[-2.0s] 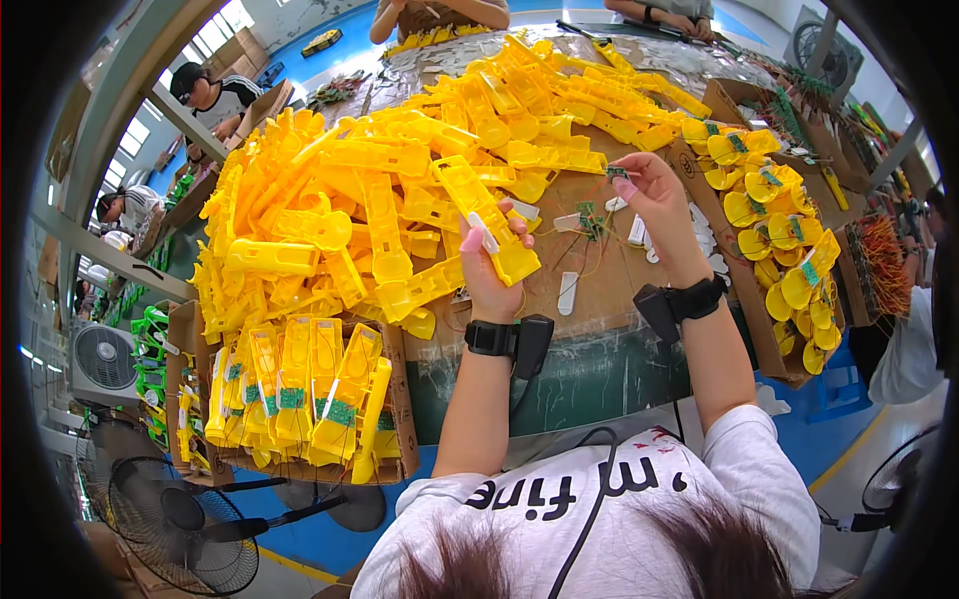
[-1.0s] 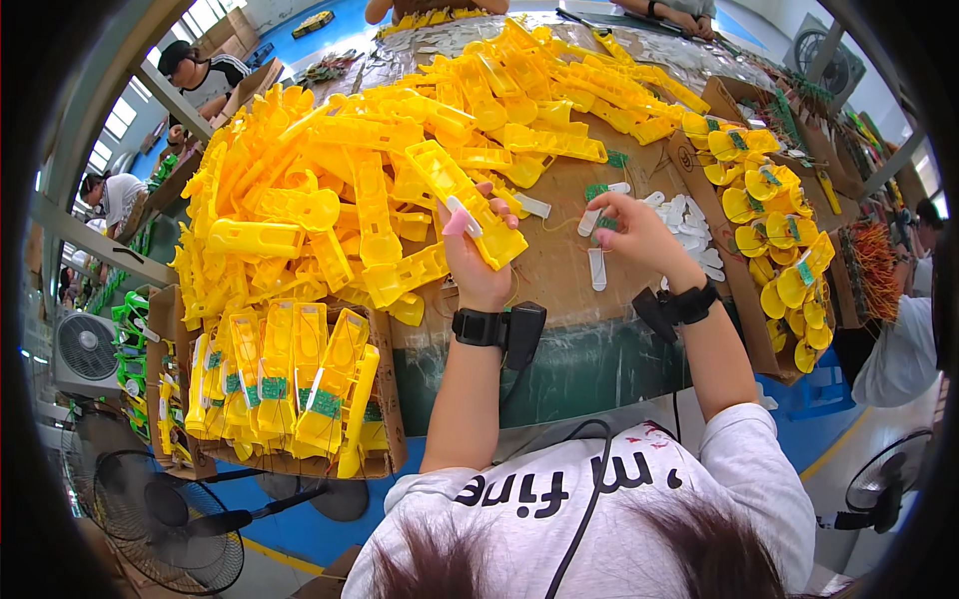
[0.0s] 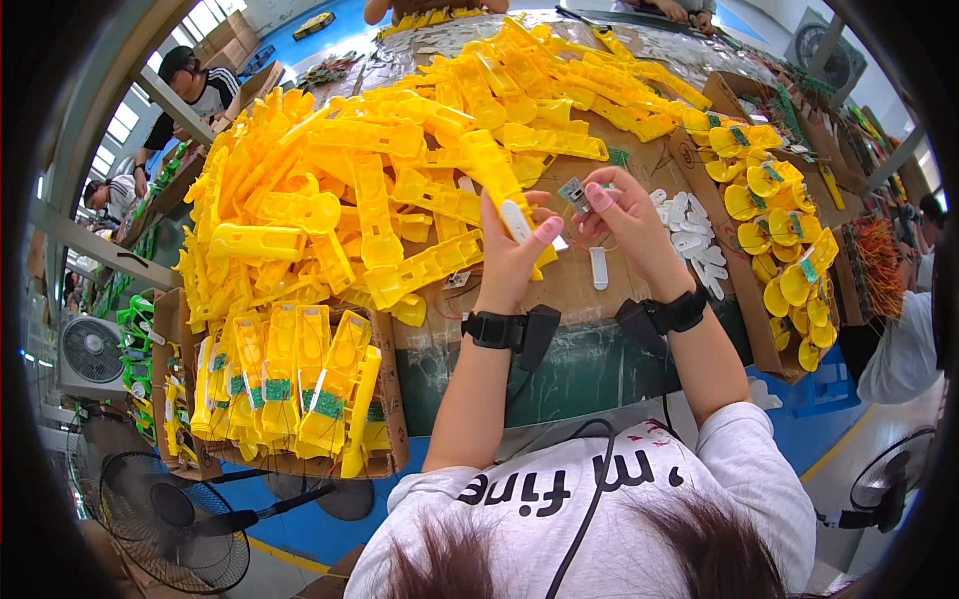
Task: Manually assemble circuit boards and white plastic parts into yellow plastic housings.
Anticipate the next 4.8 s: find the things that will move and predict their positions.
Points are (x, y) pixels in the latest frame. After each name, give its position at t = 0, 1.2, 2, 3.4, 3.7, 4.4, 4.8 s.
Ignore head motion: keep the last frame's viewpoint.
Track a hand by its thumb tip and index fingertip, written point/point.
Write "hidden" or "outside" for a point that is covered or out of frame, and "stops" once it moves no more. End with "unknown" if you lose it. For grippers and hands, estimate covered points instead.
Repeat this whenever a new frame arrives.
yellow plastic housing: (502, 192) (512, 195) (523, 202) (530, 192) (532, 190) stops
green circuit board with wires: (574, 193) (577, 219) (601, 207) (561, 231) (565, 229) (580, 220) (588, 224)
white wired plastic module: (557, 241) (577, 252) (583, 253) (586, 294) (594, 292) (604, 292) (607, 294)
left hand: (546, 219)/(515, 185) (553, 226)/(530, 196) (560, 226)/(545, 195) (517, 208)/(534, 175) (514, 208)/(530, 173) (552, 218)/(530, 176) (548, 217)/(526, 175)
right hand: (597, 186)/(587, 188) (583, 225)/(584, 202) (602, 212)/(606, 210) (560, 245)/(566, 235) (562, 240)/(565, 231) (568, 235)/(572, 229) (576, 222)/(580, 214)

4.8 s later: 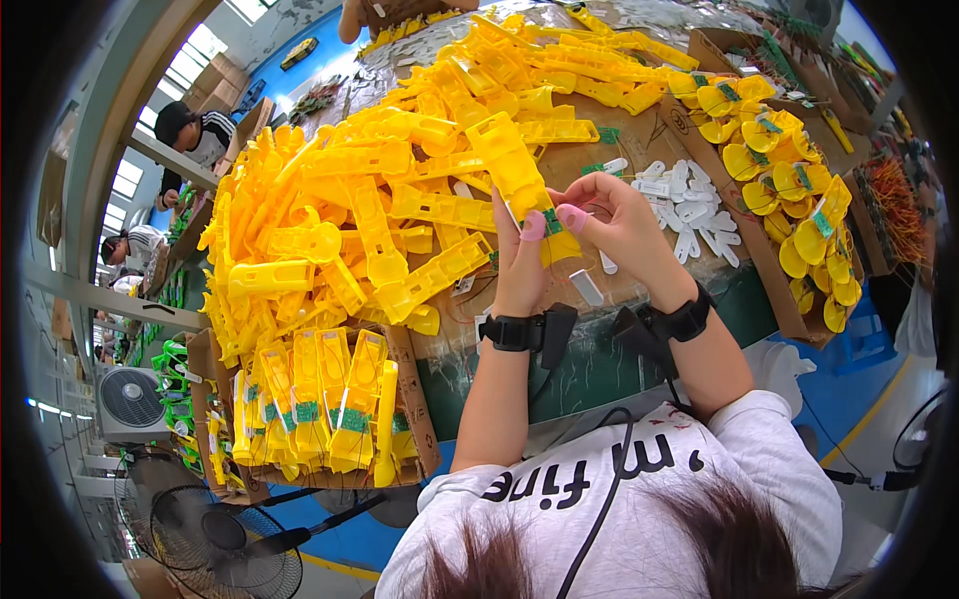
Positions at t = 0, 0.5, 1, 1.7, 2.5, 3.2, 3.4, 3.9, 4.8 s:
yellow plastic housing: (518, 183) (522, 185) (516, 182) (522, 177) (554, 176) (579, 180) (579, 184) (574, 169) (525, 225)
green circuit board with wires: (548, 222) (552, 226) (543, 223) (545, 218) (546, 202) (558, 211) (559, 214) (567, 205) (543, 255)
white oval plastic cover: hidden hidden hidden hidden (527, 194) (539, 191) (542, 190) (551, 188) hidden
white wired plastic module: (586, 288) (587, 291) (584, 289) (584, 287) (554, 279) (554, 284) (556, 286) (572, 278) (576, 307)
left hand: (536, 212)/(509, 174) (541, 215)/(526, 179) (532, 212)/(514, 174) (543, 212)/(523, 173) (537, 215)/(524, 195) (543, 220)/(535, 205) (546, 223)/(538, 209) (556, 217)/(546, 199) (490, 204)/(521, 182)
right hand: (565, 212)/(569, 203) (563, 215)/(557, 209) (553, 218)/(541, 205) (558, 211)/(550, 202) (570, 211)/(555, 191) (575, 226)/(559, 189) (573, 227)/(562, 192) (582, 213)/(567, 189) (560, 249)/(550, 226)

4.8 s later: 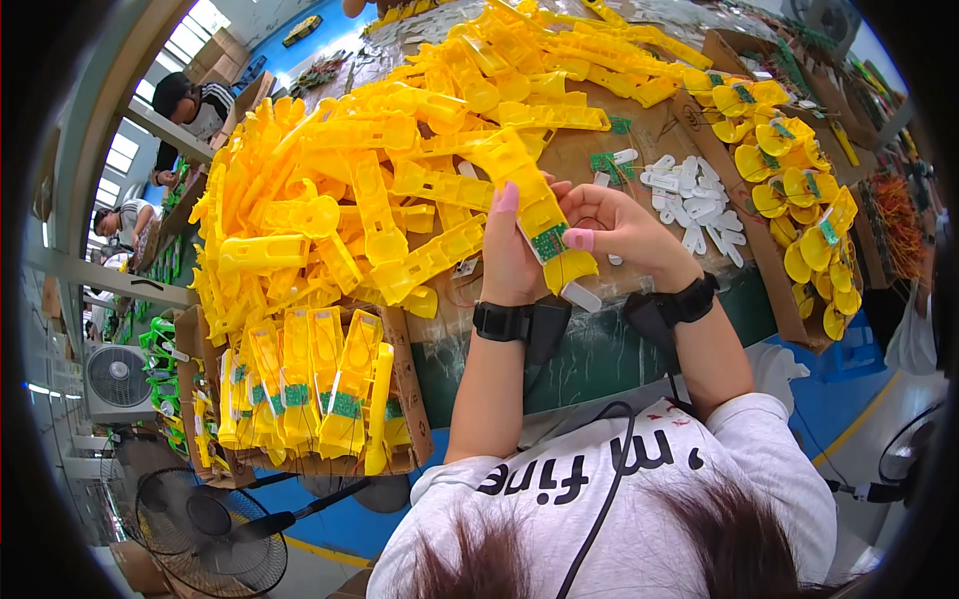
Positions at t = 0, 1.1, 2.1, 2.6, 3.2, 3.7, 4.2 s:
yellow plastic housing: (533, 210) (478, 212) (568, 203) (595, 213) (606, 215) (625, 218) (597, 203)
green circuit board with wires: (550, 241) (500, 223) (582, 246) (594, 257) (602, 257) (629, 251) (616, 221)
white oval plastic cover: hidden hidden (569, 252) (582, 265) (588, 257) hidden hidden
white wired plastic module: (581, 297) (631, 263) (581, 167) (576, 171) hidden hidden hidden
left hand: (499, 185)/(531, 165) (442, 214)/(456, 171) (565, 221)/(558, 161) (593, 238)/(601, 186) (604, 213)/(615, 186) (618, 203)/(625, 193) (582, 184)/(595, 177)
right hand: (570, 236)/(559, 212) (662, 289)/(635, 257) (601, 184)/(587, 158) (614, 168)/(606, 155) (635, 152)/(626, 146) (680, 156)/(661, 158) (672, 174)/(666, 184)

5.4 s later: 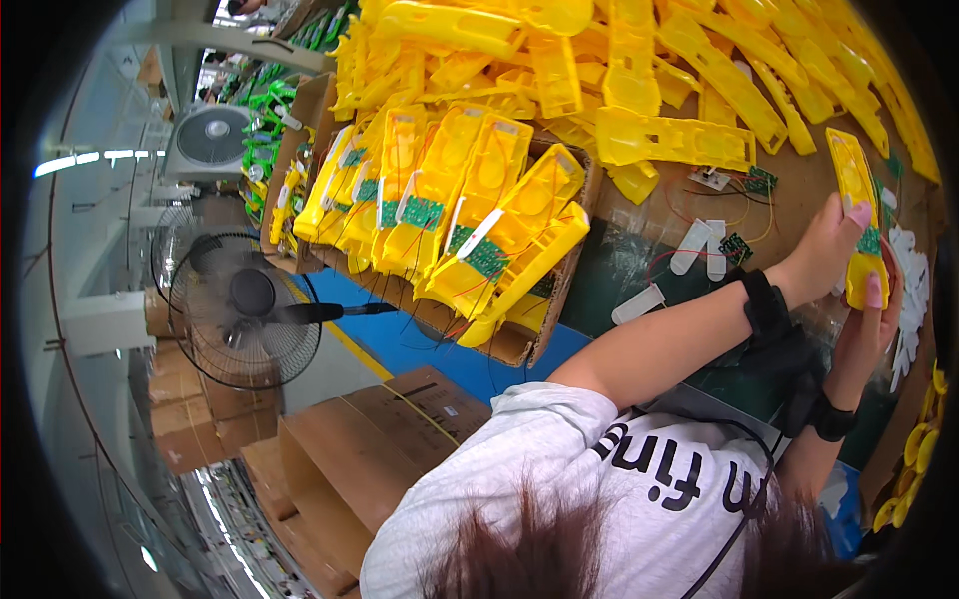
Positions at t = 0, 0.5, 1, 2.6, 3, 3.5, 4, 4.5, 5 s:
yellow plastic housing: (859, 214) (865, 225) (883, 221) hidden hidden hidden hidden hidden hidden
left hand: (857, 203)/(862, 213) (850, 208)/(863, 219) (858, 232)/(867, 210) (866, 257)/(872, 259) (861, 254)/(868, 257) (856, 247)/(861, 249) (860, 251)/(862, 255) (855, 243)/(858, 245) (836, 210)/(845, 216)
right hand: (877, 273)/(882, 244) (868, 279)/(880, 251) (850, 282)/(874, 248) unknown

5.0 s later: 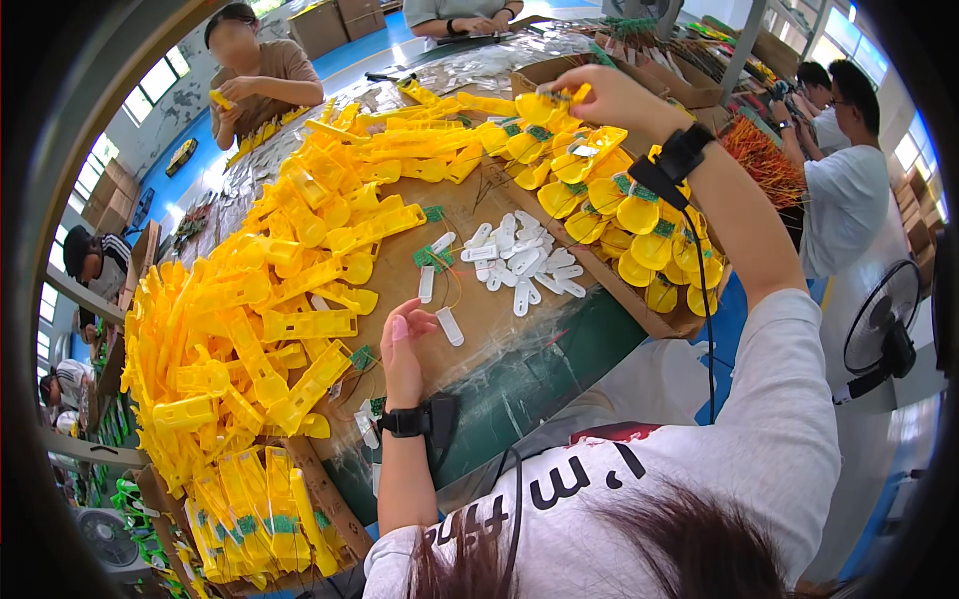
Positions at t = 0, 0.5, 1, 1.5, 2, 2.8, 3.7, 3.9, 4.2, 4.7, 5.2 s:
yellow plastic housing: (551, 108) (548, 134) (557, 134) stops
yellow housing with circuit board: (684, 114) (684, 114) (684, 114) (684, 114) (684, 114) (684, 114) (684, 114) (688, 117) (682, 117) (667, 127) (652, 118)
left hand: (398, 316)/(419, 302) (404, 315)/(425, 301) (422, 317)/(437, 325) (435, 318)/(448, 326) (425, 317)/(437, 323) (442, 334)/(454, 340) (479, 376)/(468, 373) (479, 380)/(468, 374) (478, 384)/(468, 378) (477, 382)/(468, 377) (477, 376)/(469, 374)
right hand: (575, 111)/(557, 92) (582, 139)/(567, 119) (645, 101)/(649, 111) (768, 144)/(766, 166) (688, 365)/(679, 364) (808, 164)/(781, 151) (700, 122)/(699, 123) (695, 132)/(691, 132) (685, 130)/(686, 133) (680, 140)/(675, 132) (656, 124)/(651, 129)

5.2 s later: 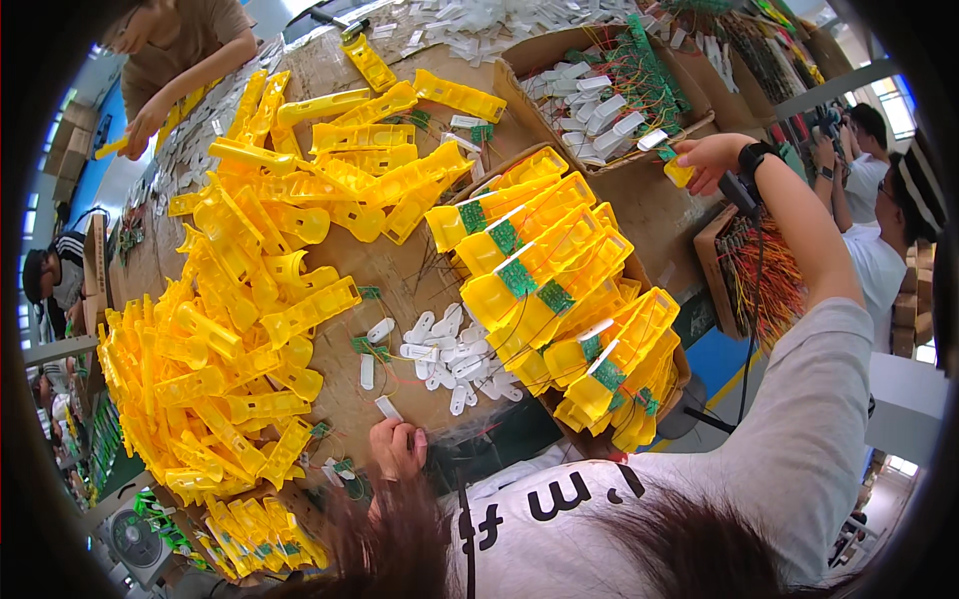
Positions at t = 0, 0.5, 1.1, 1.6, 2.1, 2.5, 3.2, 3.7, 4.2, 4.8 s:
yellow housing with circuit board: (677, 165) (704, 165) (370, 525) (323, 555) (339, 587) (352, 585) (350, 566) (352, 555) (357, 564) (440, 516)
left hand: (419, 434)/(412, 432) (420, 426)/(413, 421) (393, 412)/(393, 404) (325, 574)/(287, 529) (341, 597)/(312, 545) outside/(358, 561) (310, 555)/(341, 570) (313, 540)/(345, 556) (321, 550)/(361, 563) (437, 523)/(427, 483)
right hand: (680, 163)/(671, 156) (711, 162)/(689, 149) (432, 494)/(398, 488) (396, 548)/(366, 555) (424, 585)/(394, 596) (420, 591)/(399, 598) (421, 576)/(402, 587) (423, 572)/(406, 580) (422, 567)/(405, 572) (485, 521)/(464, 491)

